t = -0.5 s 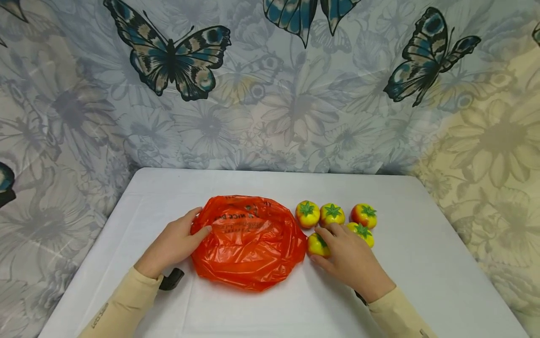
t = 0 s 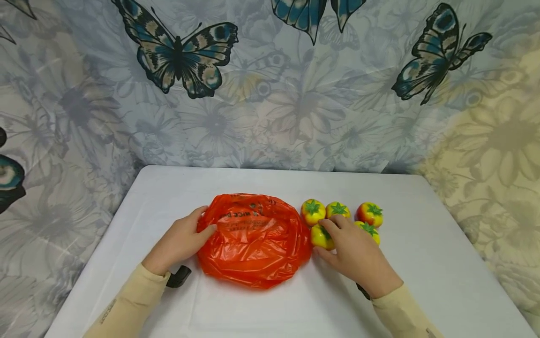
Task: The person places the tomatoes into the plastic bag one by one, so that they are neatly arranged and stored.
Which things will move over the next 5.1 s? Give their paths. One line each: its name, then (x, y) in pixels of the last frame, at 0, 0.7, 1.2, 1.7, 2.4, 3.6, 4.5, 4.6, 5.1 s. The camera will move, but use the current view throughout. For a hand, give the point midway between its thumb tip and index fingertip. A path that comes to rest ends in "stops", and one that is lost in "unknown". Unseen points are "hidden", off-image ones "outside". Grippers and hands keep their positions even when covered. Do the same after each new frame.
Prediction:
yellow-red tomato: (324, 237) (260, 211) (237, 213) (232, 216) stops
right hand: (326, 237) (262, 212) (238, 213) (234, 215) (231, 218) (307, 208) (314, 212) stops

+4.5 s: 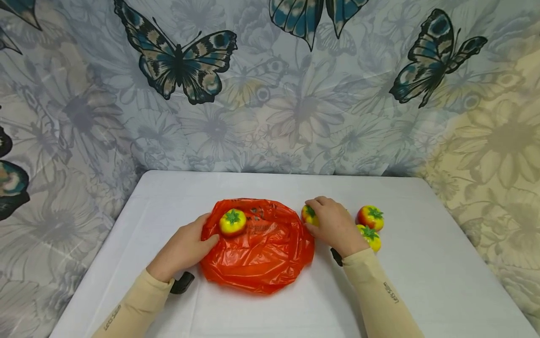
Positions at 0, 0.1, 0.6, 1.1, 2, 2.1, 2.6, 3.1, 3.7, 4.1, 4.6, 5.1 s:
yellow-red tomato: (312, 215) (312, 215) (311, 213) (307, 210) (271, 206) (268, 207) (260, 216) stops
right hand: (314, 215) (314, 215) (313, 213) (308, 210) (270, 206) (267, 208) (259, 215) (258, 218) stops

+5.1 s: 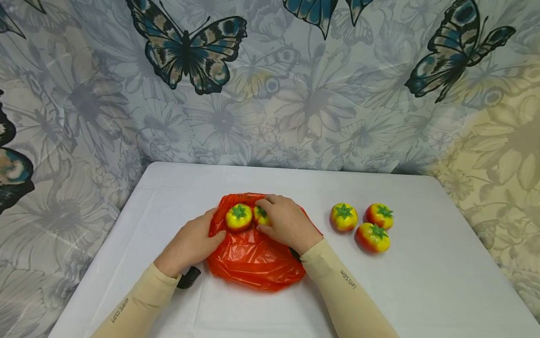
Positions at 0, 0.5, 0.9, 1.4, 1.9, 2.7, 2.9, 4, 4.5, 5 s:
yellow-red tomato: (343, 217) (343, 217) (343, 217) (343, 217) (345, 214) (344, 213) (343, 211) (299, 217) (257, 235) (239, 246)
right hand: (264, 216) (272, 212) (313, 209) (340, 212) (346, 211) (344, 210) (344, 209) (297, 218) (255, 238) (237, 249)

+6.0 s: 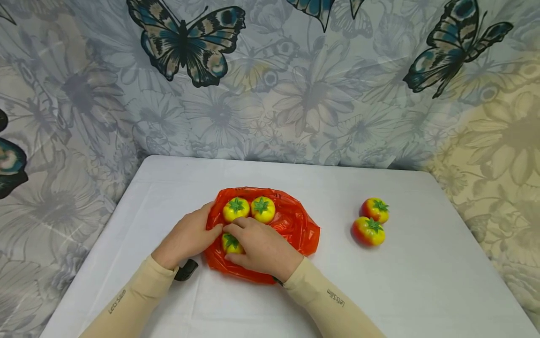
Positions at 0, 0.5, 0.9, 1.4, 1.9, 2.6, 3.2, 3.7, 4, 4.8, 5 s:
yellow-red tomato: (368, 232) (368, 232) (368, 232) (369, 231) (369, 231) (367, 230) (357, 221) (329, 209) (306, 208) (272, 230) (269, 236)
right hand: (232, 246) (234, 244) (274, 229) (349, 225) (372, 228) (372, 232) (361, 222) (332, 209) (309, 211) (274, 236) (270, 242)

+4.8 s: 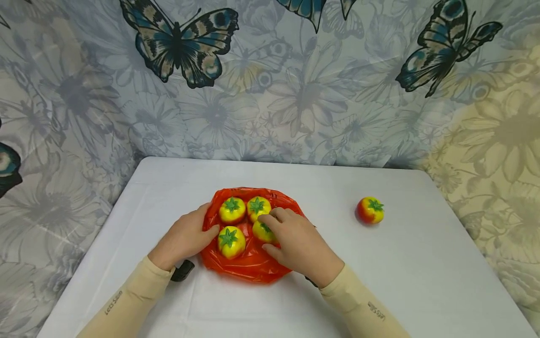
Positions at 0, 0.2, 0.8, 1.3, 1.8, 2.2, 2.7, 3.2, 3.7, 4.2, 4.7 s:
yellow-red tomato: (267, 229) (263, 235) (259, 242) (259, 244) stops
yellow-red tomato: (370, 210) (370, 210) (370, 210) (370, 210) (370, 210) (370, 210) (370, 210) (371, 208) (370, 206) (352, 201) (329, 203)
right hand: (268, 235) (264, 241) (262, 247) (260, 251) (262, 248) (304, 210) (366, 197) (371, 202) (370, 204) (349, 201) (326, 201)

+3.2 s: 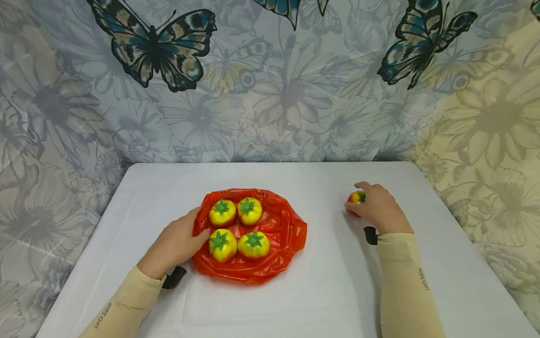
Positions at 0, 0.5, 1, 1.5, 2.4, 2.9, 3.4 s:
yellow-red tomato: (358, 203) (357, 201) (338, 197) (315, 200) (282, 214) (271, 219) (271, 219)
right hand: (359, 196) (359, 198) (338, 196) (314, 198) (278, 216) (269, 222) (269, 222)

